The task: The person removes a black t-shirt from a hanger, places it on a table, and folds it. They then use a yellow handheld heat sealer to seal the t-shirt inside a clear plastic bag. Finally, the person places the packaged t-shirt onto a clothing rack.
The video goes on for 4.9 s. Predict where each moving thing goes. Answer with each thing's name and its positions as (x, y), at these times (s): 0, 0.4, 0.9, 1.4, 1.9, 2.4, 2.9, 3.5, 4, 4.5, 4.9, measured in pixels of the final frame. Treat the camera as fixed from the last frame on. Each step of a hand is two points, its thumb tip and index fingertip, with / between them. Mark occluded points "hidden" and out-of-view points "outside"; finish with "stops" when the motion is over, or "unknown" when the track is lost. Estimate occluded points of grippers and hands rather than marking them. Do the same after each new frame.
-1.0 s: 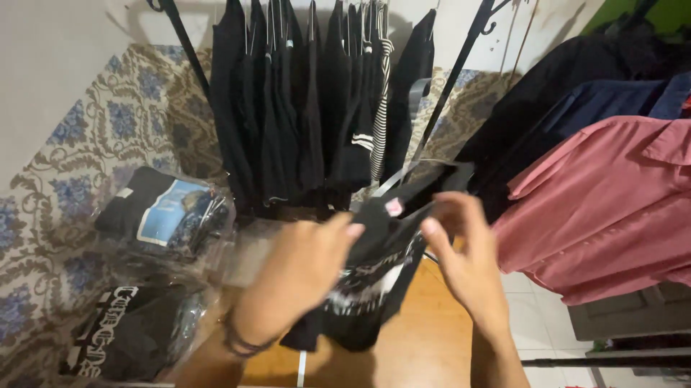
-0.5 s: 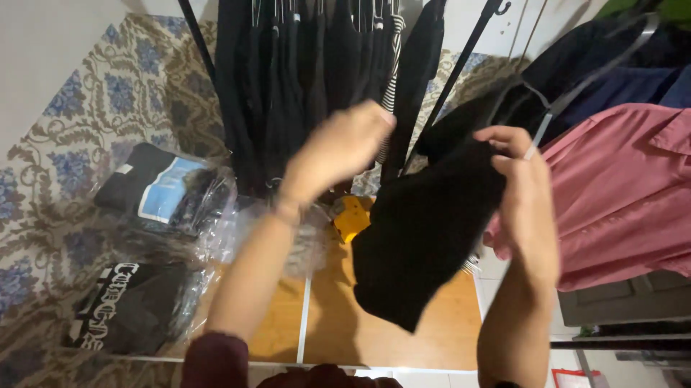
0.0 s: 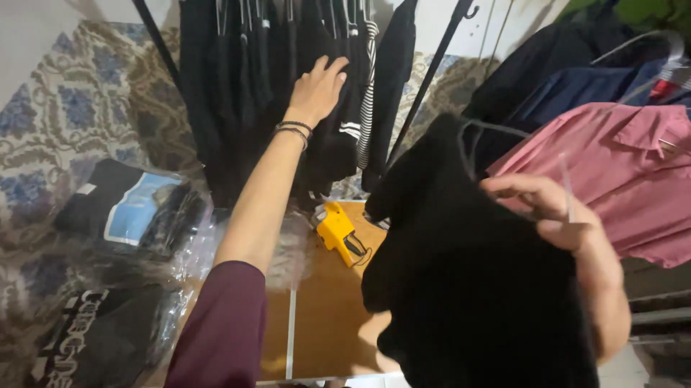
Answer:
black printed t-shirt on wire hanger: (475, 269) (466, 268) (468, 268) (486, 273) (474, 279) (475, 282) (479, 280) (464, 277) (459, 276) (442, 269) (422, 234)
black t-shirt with white trim: (349, 102) (349, 102) (356, 104) (349, 104) (356, 98) (356, 98) (360, 107) (354, 102) (368, 108) (399, 82) (383, 83)
black-and-white striped top: (367, 97) (367, 97) (367, 97) (367, 97) (374, 94) (396, 95) (406, 101) (415, 108) (391, 107) stops
plain dark t-shirt: hidden hidden hidden hidden hidden (404, 60) (404, 60) (398, 72) (407, 85) hidden hidden
plain black t-shirt: (318, 92) (315, 92) (328, 87) (329, 87) (360, 100) (360, 100) (360, 100) (360, 100) (360, 100) (360, 100) (348, 110)
left hand: (341, 79)/(342, 63) (309, 67)/(314, 56) (351, 75)/(339, 64) (329, 71)/(320, 45) (374, 71)/(374, 46) (404, 68)/(404, 42) (377, 81)/(373, 56) (409, 83)/(408, 63) (373, 90)/(371, 57) (412, 96)/(408, 70) (343, 85)/(342, 67)
right hand: (551, 236)/(499, 188) (545, 237)/(487, 189) (553, 262)/(545, 242) (560, 257)/(543, 239) (545, 249)/(492, 214) (547, 256)/(495, 222) (551, 252)/(499, 224) (526, 254)/(476, 220) (520, 247)/(470, 218) (484, 223)/(444, 200) (442, 129)/(409, 128)

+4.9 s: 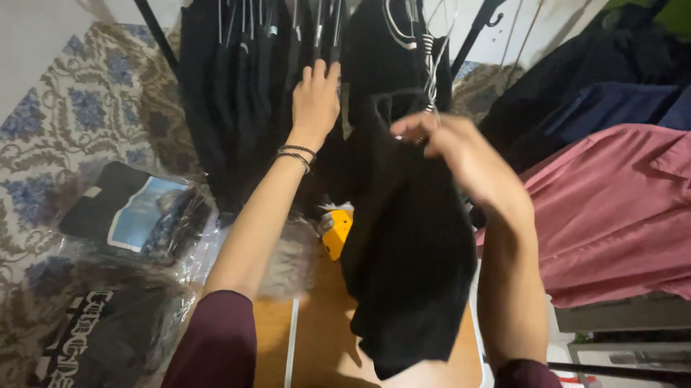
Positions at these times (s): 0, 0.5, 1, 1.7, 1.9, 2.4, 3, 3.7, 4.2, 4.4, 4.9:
black printed t-shirt on wire hanger: (410, 242) (359, 133) (359, 100) (366, 87) (362, 115) stops
black-and-white striped top: (430, 75) (430, 75) (430, 75) (430, 75) (430, 75) (387, 133) (399, 139) (407, 136) (424, 109) (429, 108) (436, 109)
plain black top: (444, 81) (444, 81) (444, 81) (444, 81) (444, 81) (415, 115) (437, 115) (437, 115) (446, 114) (449, 113) (452, 125)
plain black t-shirt: (333, 113) (313, 103) (311, 98) (324, 85) (328, 96) (329, 116) (334, 124) stops
left hand: (335, 85)/(334, 67) (327, 107)/(321, 71) (316, 109)/(314, 104) (331, 151)/(326, 156) (332, 164)/(328, 168) (333, 195)/(331, 193) (332, 217)/(328, 201) (344, 257)/(342, 244) (429, 115)/(425, 101) (428, 109)/(427, 103) (439, 108)/(439, 104)
right hand: (431, 133)/(398, 131) (395, 12)/(389, 23) outside outside/(371, 0) (378, 5)/(383, 8) (388, 65)/(399, 51) (377, 114)/(396, 90) (401, 173)/(407, 161) (462, 90)/(467, 91) stops

